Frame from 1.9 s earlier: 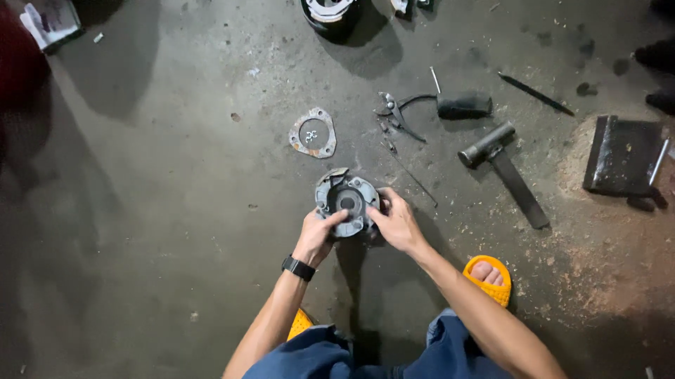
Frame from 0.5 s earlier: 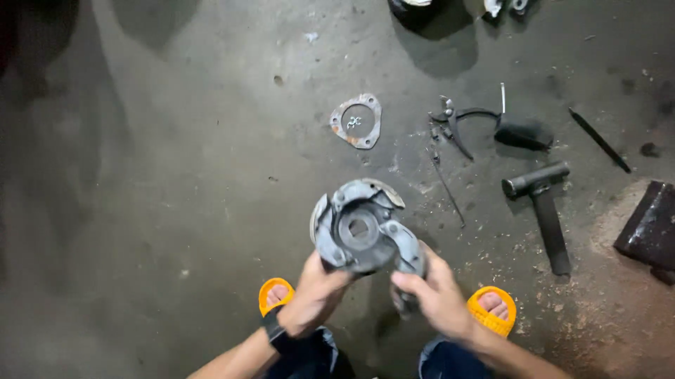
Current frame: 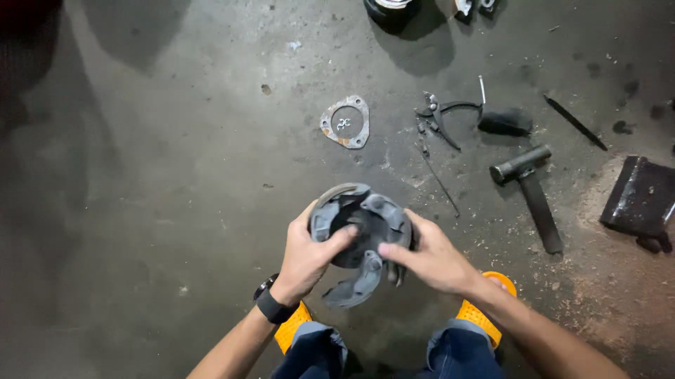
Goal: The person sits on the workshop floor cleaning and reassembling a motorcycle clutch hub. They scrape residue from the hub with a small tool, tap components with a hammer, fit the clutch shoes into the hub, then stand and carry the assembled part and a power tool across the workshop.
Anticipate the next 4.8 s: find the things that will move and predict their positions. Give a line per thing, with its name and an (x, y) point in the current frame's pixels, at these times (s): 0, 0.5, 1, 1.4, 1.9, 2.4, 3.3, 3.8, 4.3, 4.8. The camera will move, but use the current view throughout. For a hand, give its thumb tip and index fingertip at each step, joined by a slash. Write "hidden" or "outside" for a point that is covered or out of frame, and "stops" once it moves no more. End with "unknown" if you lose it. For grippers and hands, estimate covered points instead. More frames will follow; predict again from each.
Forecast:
grey clutch plate with three hinged shoes: (361, 234) (377, 249) (380, 298) (402, 343) (399, 318) (372, 209) (359, 207) (347, 223) (362, 216) (375, 216)
left hand: (349, 232)/(346, 205) (389, 303)/(395, 258) (390, 356)/(399, 305) outside/(393, 343) outside/(407, 326) (337, 235)/(346, 201) (341, 231)/(345, 201) (323, 240)/(332, 215) (331, 225)/(324, 234) (372, 268)/(381, 252)
right hand: (390, 249)/(381, 218) (400, 269)/(399, 235) (404, 318)/(396, 275) (444, 366)/(432, 316) (459, 355)/(439, 303) (402, 246)/(403, 254) (376, 239)/(379, 219) (418, 178)/(420, 171) (390, 238)/(385, 234) (396, 247)/(387, 239)

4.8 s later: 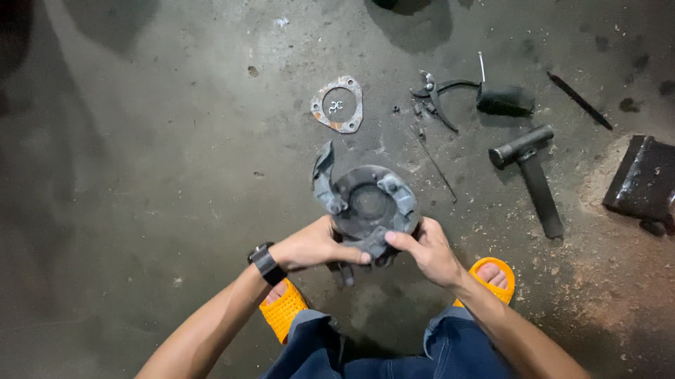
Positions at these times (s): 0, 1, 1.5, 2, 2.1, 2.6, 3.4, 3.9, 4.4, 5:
grey clutch plate with three hinged shoes: (369, 205) (367, 260) (371, 311) (386, 343) (379, 328) (376, 333) (351, 229) (346, 227) (348, 226) (322, 204)
left hand: (366, 258)/(376, 241) (384, 289)/(395, 264) (376, 338)/(379, 303) (375, 372)/(386, 324) (376, 368)/(388, 323) (378, 368)/(389, 323) (354, 259)/(367, 251) (352, 253)/(364, 242) (355, 247)/(364, 246) (335, 224)/(340, 210)
right hand: (391, 236)/(382, 228) (405, 279)/(392, 244) (413, 340)/(405, 302) (447, 371)/(442, 321) (434, 355)/(430, 303) (428, 363)/(410, 319) (449, 271)/(406, 246) (387, 260)/(368, 236) (383, 251)/(375, 228) (407, 110)/(405, 92)

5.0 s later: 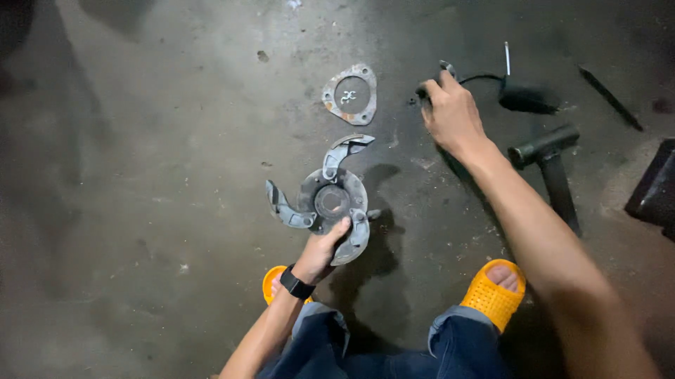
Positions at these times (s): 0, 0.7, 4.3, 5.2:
grey clutch plate with three hinged shoes: (332, 200) (367, 194) (377, 223) hidden
left hand: (346, 221)/(351, 206) (362, 253)/(359, 245) (329, 261)/(320, 256) unknown
right hand: (426, 105)/(425, 86) (404, 218)/(398, 208) (442, 242)/(442, 220) outside

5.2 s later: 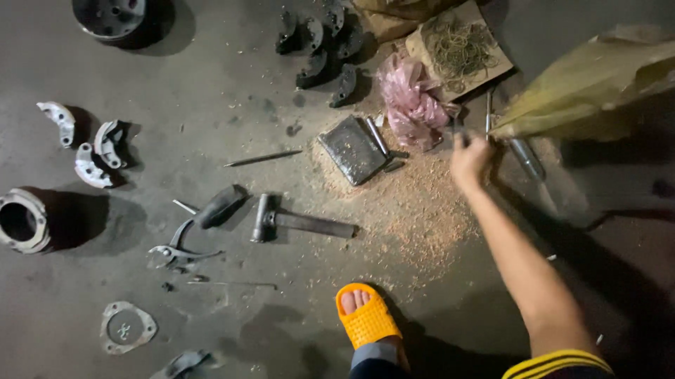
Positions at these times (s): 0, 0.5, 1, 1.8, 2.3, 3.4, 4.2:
metal hammer: (298, 222) (298, 222) (298, 222) (298, 222) (298, 222) (181, 369) (209, 343)
silver steel punch rod: (489, 111) (466, 147) (440, 190) (244, 303) stops
right hand: (456, 132)/(457, 131) (472, 101)/(493, 100) (437, 206)/(442, 209) outside/(202, 355) (220, 353)/(231, 358) (209, 374)/(171, 346) (237, 350)/(211, 317)

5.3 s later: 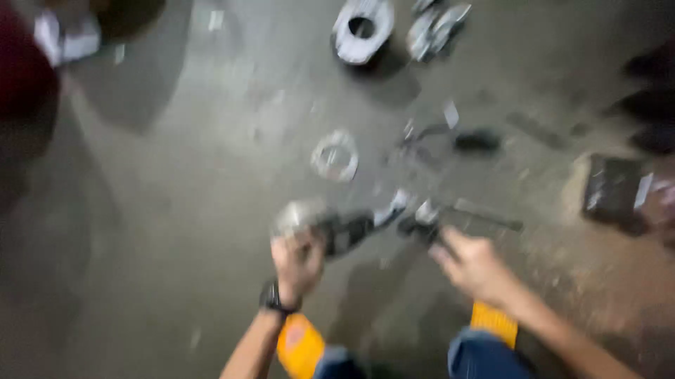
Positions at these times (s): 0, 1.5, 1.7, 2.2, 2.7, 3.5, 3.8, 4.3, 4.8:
grey clutch plate with three hinged shoes: (335, 230) (316, 247) (317, 246) (370, 229) (357, 220) (323, 219) (344, 215) (352, 223) (339, 254)
metal hammer: (427, 226) (393, 243) (393, 241) (406, 253) (406, 253) (403, 238) (583, 290) (621, 275) (413, 220)
left hand: (319, 239)/(312, 239) (300, 254)/(300, 253) (295, 248)/(297, 246) (367, 253)/(355, 246) (322, 269)/(299, 235) (326, 238)/(320, 227) (341, 241)/(324, 240) (341, 250)/(330, 246) (331, 276)/(333, 260)
right hand: (431, 245)/(432, 216) (408, 259)/(398, 232) (406, 235)/(407, 219) (388, 227)/(376, 201) (408, 208)/(407, 191) (420, 258)/(419, 243) (450, 257)/(451, 236) (465, 248)/(472, 218) (429, 246)/(435, 223)

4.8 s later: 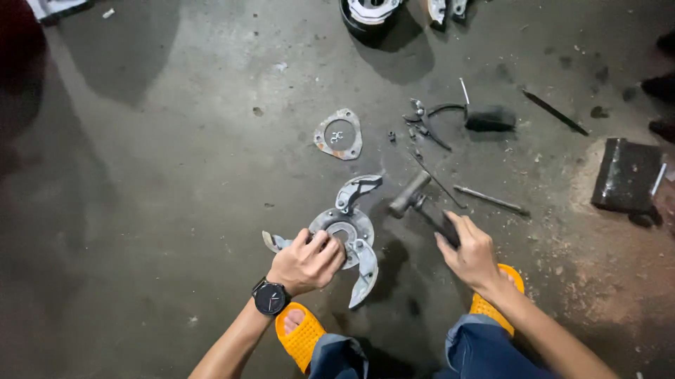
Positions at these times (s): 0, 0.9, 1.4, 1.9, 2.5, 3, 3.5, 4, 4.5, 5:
grey clutch plate with three hinged shoes: (342, 236) (378, 186) (351, 199) (334, 190) (364, 205) (355, 219) (330, 182) hidden hidden hidden
metal hammer: (424, 206) (421, 211) (421, 211) (475, 216) (660, 301) (463, 211) (554, 182) hidden hidden hidden
silver steel punch rod: (491, 200) (491, 200) (491, 200) (491, 200) (491, 200) (491, 200) (560, 184) hidden hidden hidden
left hand: (332, 258)/(336, 242) (327, 234)/(315, 215) (358, 223)/(352, 208) (328, 216)/(315, 210) (338, 239)/(335, 229) (331, 254)/(331, 237) (300, 233)/(300, 212) unknown
right hand: (436, 233)/(445, 210) (422, 199)/(415, 189) (414, 220)/(417, 185) (446, 241)/(451, 224) (488, 271)/(487, 234) (471, 231)/(484, 211) (538, 234)/(549, 203) unknown

